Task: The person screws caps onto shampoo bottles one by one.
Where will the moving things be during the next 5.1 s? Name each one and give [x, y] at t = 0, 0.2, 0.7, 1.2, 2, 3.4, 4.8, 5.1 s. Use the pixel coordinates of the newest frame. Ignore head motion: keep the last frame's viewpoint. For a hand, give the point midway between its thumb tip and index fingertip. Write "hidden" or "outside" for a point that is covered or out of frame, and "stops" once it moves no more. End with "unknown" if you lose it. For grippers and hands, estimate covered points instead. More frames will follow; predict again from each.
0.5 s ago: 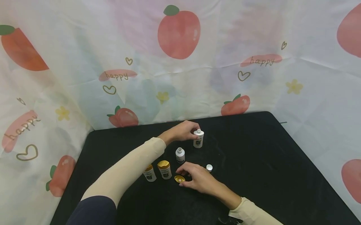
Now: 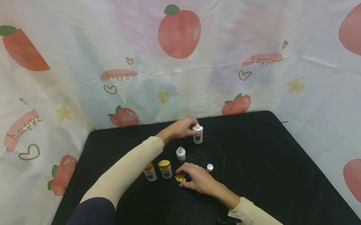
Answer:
white shampoo bottle: [197, 134] [197, 132] [194, 127] [185, 121] [170, 121] [167, 135] [177, 145] [178, 145]
gold bottle cap: [180, 179] [180, 178] [180, 177] [181, 176] [183, 168] [184, 158] [190, 135] [189, 133]
left hand: [205, 131] [205, 129] [200, 123] [192, 115] [177, 115] [175, 129] [183, 139] [185, 139]
right hand: [185, 178] [184, 179] [184, 177] [185, 176] [187, 168] [189, 158] [195, 138] [195, 135]

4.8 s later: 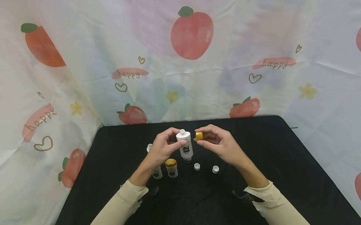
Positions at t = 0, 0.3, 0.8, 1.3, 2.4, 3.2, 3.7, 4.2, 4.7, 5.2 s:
white shampoo bottle: [185, 144] [186, 145] [189, 147] [191, 149] [192, 149] [190, 149] stops
gold bottle cap: [199, 136] [198, 133] [197, 132] [196, 130] [193, 133] [190, 133] [191, 134] [190, 133] [191, 133] [188, 133]
left hand: [192, 139] [193, 139] [196, 141] [200, 143] [200, 143] [199, 141] [199, 141] [198, 140] stops
right hand: [204, 138] [204, 135] [204, 133] [203, 131] [199, 134] [199, 134] [199, 135] [200, 135] [196, 134] [199, 134]

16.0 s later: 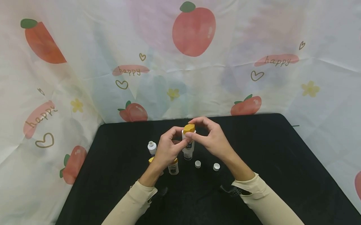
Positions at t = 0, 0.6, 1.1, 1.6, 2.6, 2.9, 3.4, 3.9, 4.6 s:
left hand: [196, 135] [195, 134] [195, 134] [195, 134] [194, 133] [194, 134] [195, 133] [193, 133] [191, 129]

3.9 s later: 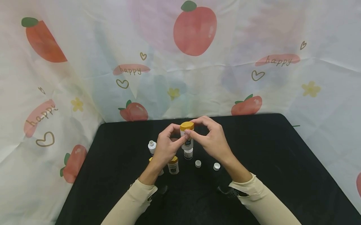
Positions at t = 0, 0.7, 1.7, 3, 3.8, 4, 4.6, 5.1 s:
white shampoo bottle: [187, 137] [187, 137] [188, 140] [189, 157] [190, 163] stops
gold bottle cap: [187, 126] [187, 124] [187, 127] [190, 149] [191, 154] stops
left hand: [194, 132] [192, 129] [192, 130] [195, 151] [196, 156] stops
right hand: [194, 127] [196, 128] [196, 130] [197, 151] [197, 156] stops

